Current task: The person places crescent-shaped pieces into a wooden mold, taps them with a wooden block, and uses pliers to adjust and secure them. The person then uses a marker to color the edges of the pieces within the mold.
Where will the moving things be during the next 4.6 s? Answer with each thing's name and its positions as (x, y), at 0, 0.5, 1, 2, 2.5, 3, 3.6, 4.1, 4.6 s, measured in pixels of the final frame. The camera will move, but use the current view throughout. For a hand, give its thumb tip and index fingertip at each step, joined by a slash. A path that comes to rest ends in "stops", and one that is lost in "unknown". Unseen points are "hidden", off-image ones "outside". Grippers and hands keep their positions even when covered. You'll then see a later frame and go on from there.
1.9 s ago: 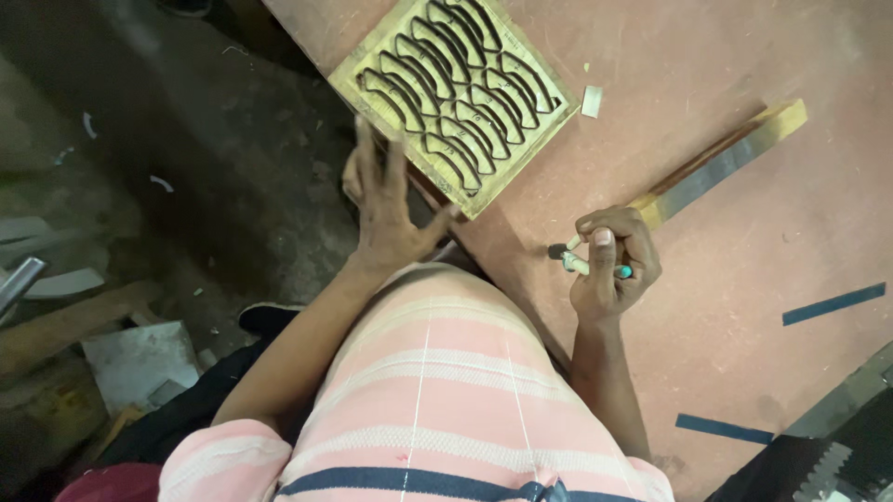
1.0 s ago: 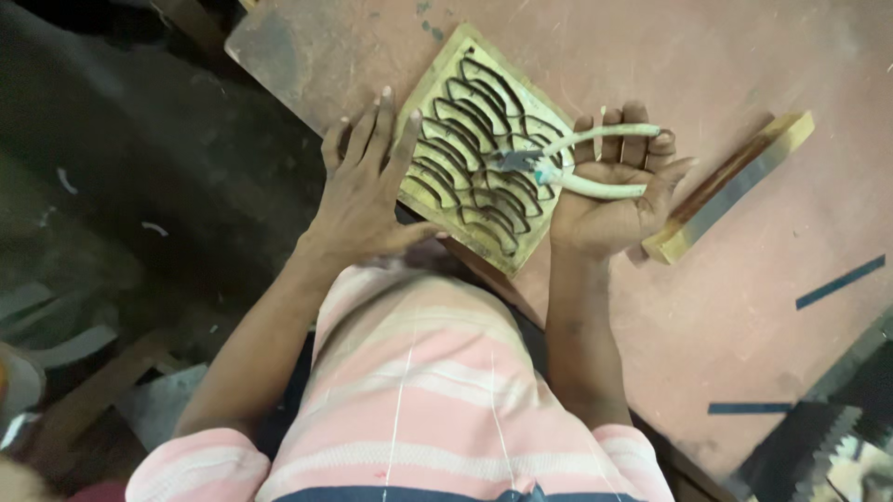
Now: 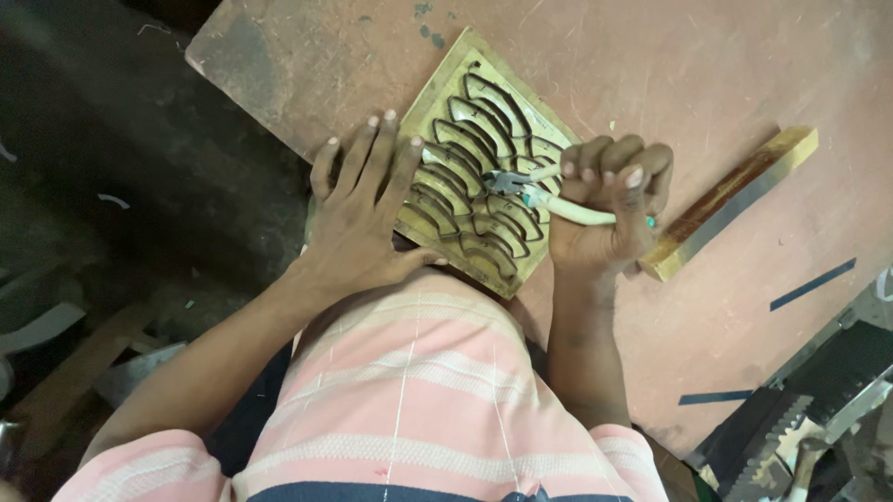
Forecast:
square wooden mold with crescent blades: (484, 165) (482, 164) (486, 170) (485, 171) (482, 155) (485, 143) (494, 155) (502, 165) (500, 172)
white-handled pliers: (555, 191) (564, 169) (580, 186) (542, 228) (506, 193) (506, 181) (576, 193) (583, 211) (588, 237)
right hand: (633, 176)/(628, 190) (670, 149)/(654, 125) (696, 182)/(675, 162) (638, 249)/(613, 194) (544, 185)/(572, 192) (525, 180)/(557, 190) (678, 199)/(660, 137) (668, 194)/(640, 176) (632, 202)/(615, 168)

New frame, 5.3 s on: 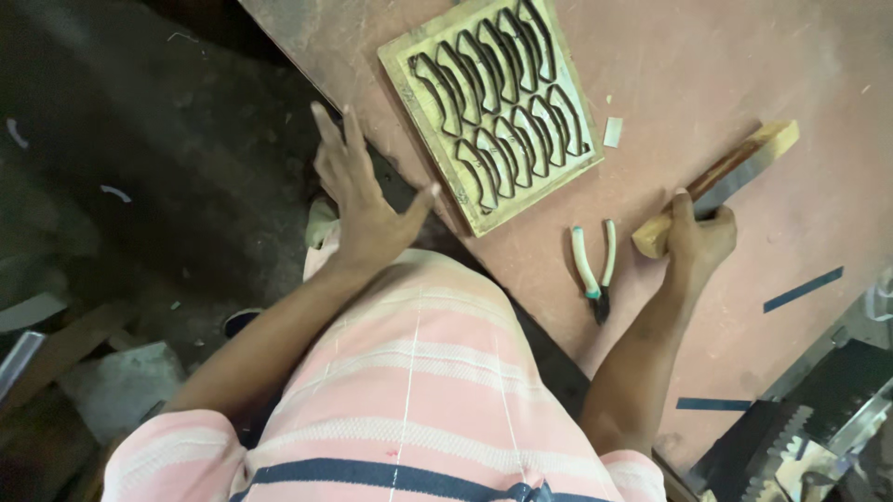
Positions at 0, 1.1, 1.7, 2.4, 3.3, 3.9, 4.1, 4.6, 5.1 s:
square wooden mold with crescent blades: (491, 109) (498, 117) (498, 108) (476, 66) (472, 71) (466, 66) (469, 60) (480, 65) (495, 57)
white-handled pliers: (596, 271) (596, 271) (596, 271) (594, 252) (789, 174) (775, 127) stops
long wooden block: (717, 187) (699, 84) (699, 77) (811, 41) (811, 41) (811, 41) (811, 41) outside (860, 29)
left hand: (439, 183)/(347, 108) (469, 212)/(373, 125) (464, 210)/(372, 126) (378, 72)/outside (354, 2)/outside (360, 8)/outside (386, 27)/outside (403, 48)/outside (393, 41)/(382, 11)
right hand: (685, 189)/(704, 201) (623, 69)/(651, 32) (658, 69)/(684, 53) (566, 259)/(586, 248) (672, 100)/(729, 51) (702, 208)/(709, 196) (735, 175)/(764, 164) (835, 69)/(798, 67) outside

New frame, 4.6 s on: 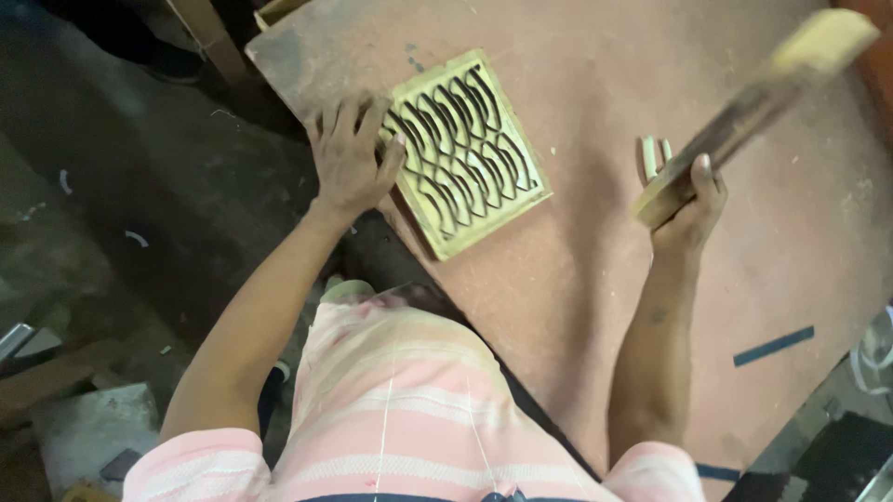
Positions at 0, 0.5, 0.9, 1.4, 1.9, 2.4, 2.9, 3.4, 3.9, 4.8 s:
square wooden mold with crescent blades: (458, 153) (469, 148) (470, 151) (475, 148) (471, 149) (477, 162) (486, 173) (493, 173) (501, 185) (491, 154)
white-handled pliers: (654, 159) (654, 159) (654, 159) (654, 159) (654, 159) (654, 159) (749, 192) (657, 115) (558, 214) (593, 115)
long wooden block: (739, 119) (695, 109) (676, 90) (692, 80) (636, 82) (637, 121) stops
left hand: (400, 139)/(387, 104) (392, 135)/(385, 113) (396, 132)/(389, 108) (395, 127)/(388, 105) (392, 129)/(381, 103) (395, 145)/(378, 113) (402, 150)/(393, 128) (410, 152)/(399, 127) (424, 161)/(414, 143) (409, 140)/(399, 115)
right hand: (710, 158)/(687, 159) (704, 91)/(700, 66) (594, 93)/(611, 70) (637, 91)/(652, 63) (625, 64)/(631, 64) (661, 176)/(689, 165) (721, 192)/(734, 188) (716, 136)/(683, 133) (678, 145)/(644, 143) (700, 96)/(659, 82)

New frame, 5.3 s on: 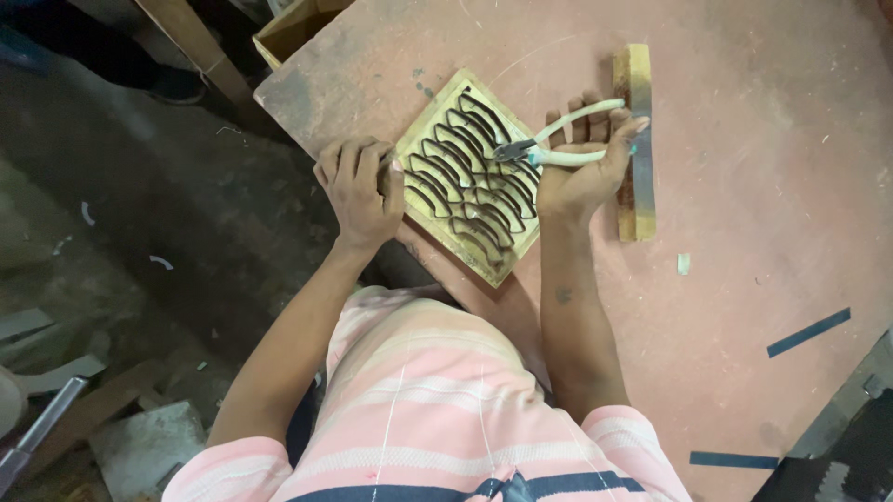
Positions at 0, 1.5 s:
white-handled pliers: (561, 141) (488, 61)
left hand: (398, 166)/(390, 149) (434, 146)/(419, 111)
right hand: (644, 130)/(612, 115) (616, 160)/(586, 107)

